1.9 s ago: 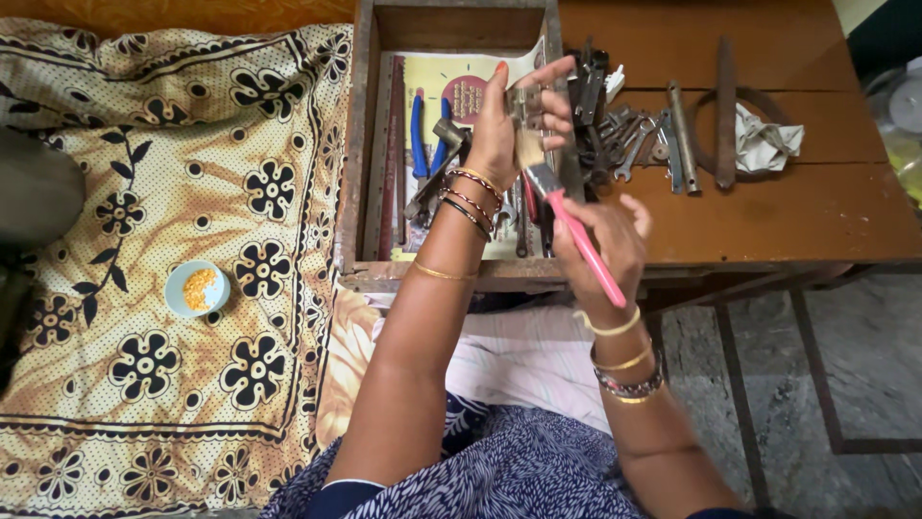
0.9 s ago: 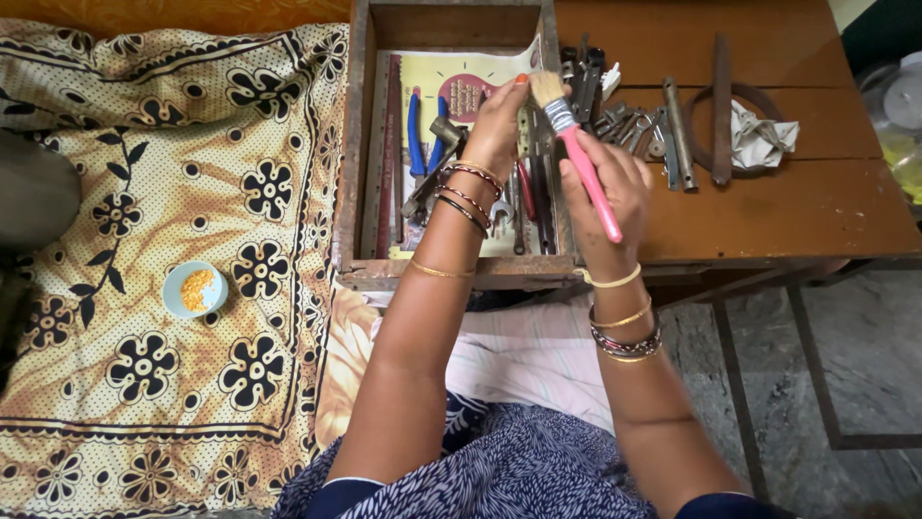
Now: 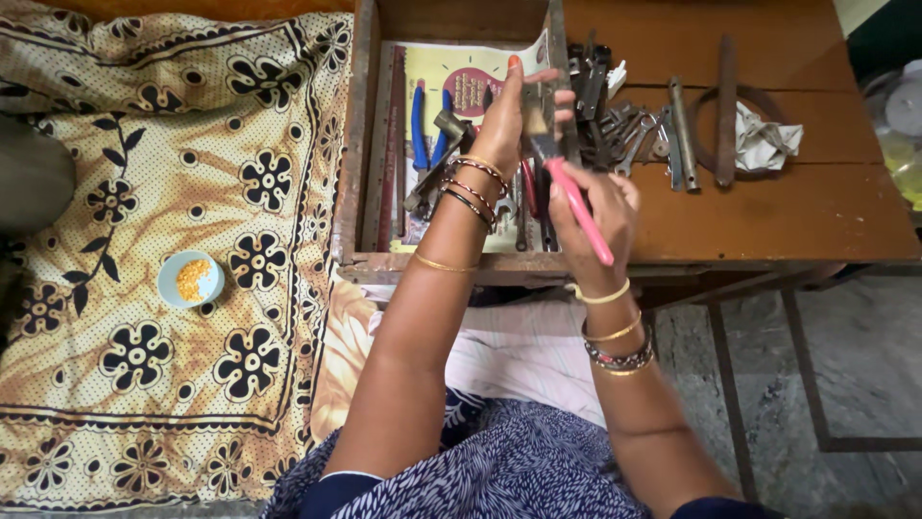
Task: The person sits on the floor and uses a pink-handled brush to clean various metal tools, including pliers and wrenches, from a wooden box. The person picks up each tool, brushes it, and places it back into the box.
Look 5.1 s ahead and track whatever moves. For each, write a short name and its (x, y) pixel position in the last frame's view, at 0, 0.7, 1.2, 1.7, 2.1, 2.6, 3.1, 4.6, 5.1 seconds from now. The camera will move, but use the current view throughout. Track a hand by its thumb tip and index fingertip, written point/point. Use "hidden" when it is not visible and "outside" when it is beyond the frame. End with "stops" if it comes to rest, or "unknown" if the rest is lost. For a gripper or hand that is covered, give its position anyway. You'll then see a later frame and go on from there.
pink-handled brush: (565, 185) (673, 195) (629, 107) (596, 96) (646, 106) (644, 145) (646, 180) (609, 164) (570, 178)
metal sliding door bolt: (594, 84) (594, 84) (594, 84) (586, 77) (602, 100) (589, 116) (533, 116) (529, 120) (526, 111)
left hand: (510, 62)/(559, 74) (507, 126)/(513, 115) (535, 104)/(535, 99) (542, 95)/(545, 92) (546, 99)/(552, 97) (547, 74)/(572, 75) (514, 55)/(556, 60) (519, 55)/(557, 69) (505, 50)/(553, 66)
right hand: (551, 187)/(565, 166) (668, 205)/(669, 183) (594, 111)/(618, 95) (571, 101)/(595, 81) (628, 95)/(632, 89) (623, 140)/(632, 132) (661, 209)/(646, 156) (596, 169)/(610, 140) (555, 185)/(573, 160)

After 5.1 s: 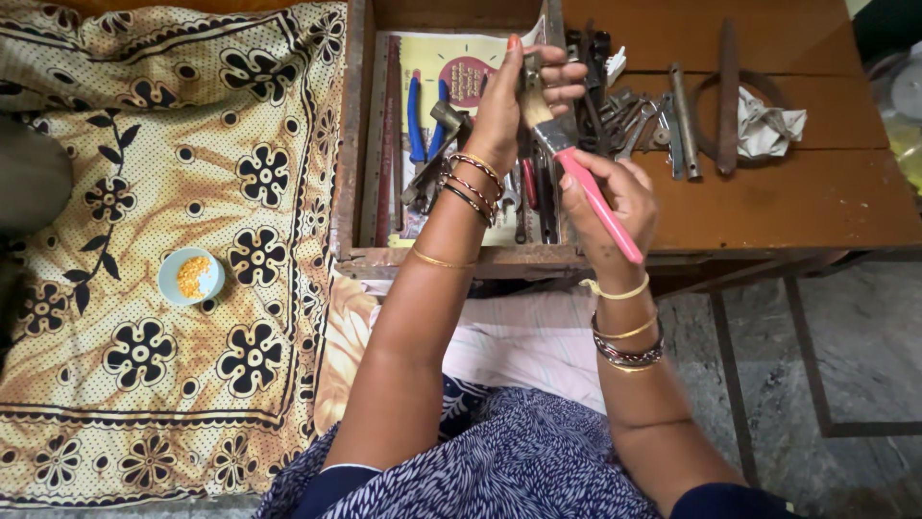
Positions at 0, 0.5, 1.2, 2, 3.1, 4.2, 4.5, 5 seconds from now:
pink-handled brush: (576, 172) (612, 163) (616, 232) (565, 184) (578, 220) (607, 221) (610, 148) (590, 213)
left hand: (509, 41)/(557, 57) (516, 41)/(575, 59) (500, 39)/(554, 57) (521, 52)/(552, 62) (515, 51)/(551, 54) (519, 48)/(558, 51) stops
right hand: (562, 178)/(579, 153) (599, 167)/(615, 141) (601, 230)/(604, 212) (553, 195)/(567, 182) (568, 219)/(567, 206) (600, 218)/(604, 202) (600, 164)/(620, 137) (582, 216)/(590, 205)

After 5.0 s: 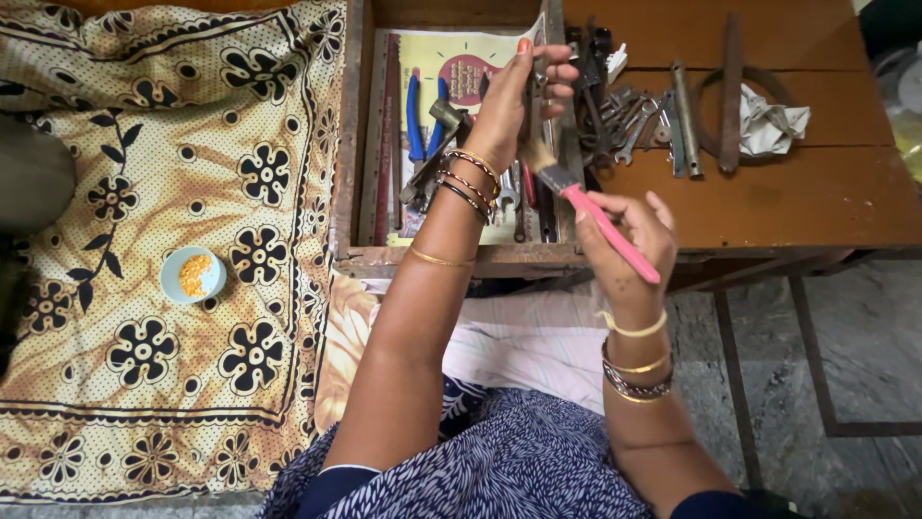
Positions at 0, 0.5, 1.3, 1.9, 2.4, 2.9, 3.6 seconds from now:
pink-handled brush: (588, 211) (606, 142) (614, 237) (612, 185) (578, 152) (618, 186) (591, 241)
left hand: (521, 44)/(564, 50) (517, 37)/(575, 46) (490, 42)/(519, 61) (545, 52)/(552, 58) (505, 51)/(550, 47) (517, 46)/(560, 43) (506, 42)/(543, 42)
right hand: (580, 214)/(588, 203) (595, 157)/(618, 133) (604, 244)/(614, 225) (605, 192)/(623, 171) (569, 166)/(586, 150) (608, 195)/(625, 179) (578, 238)/(590, 228)

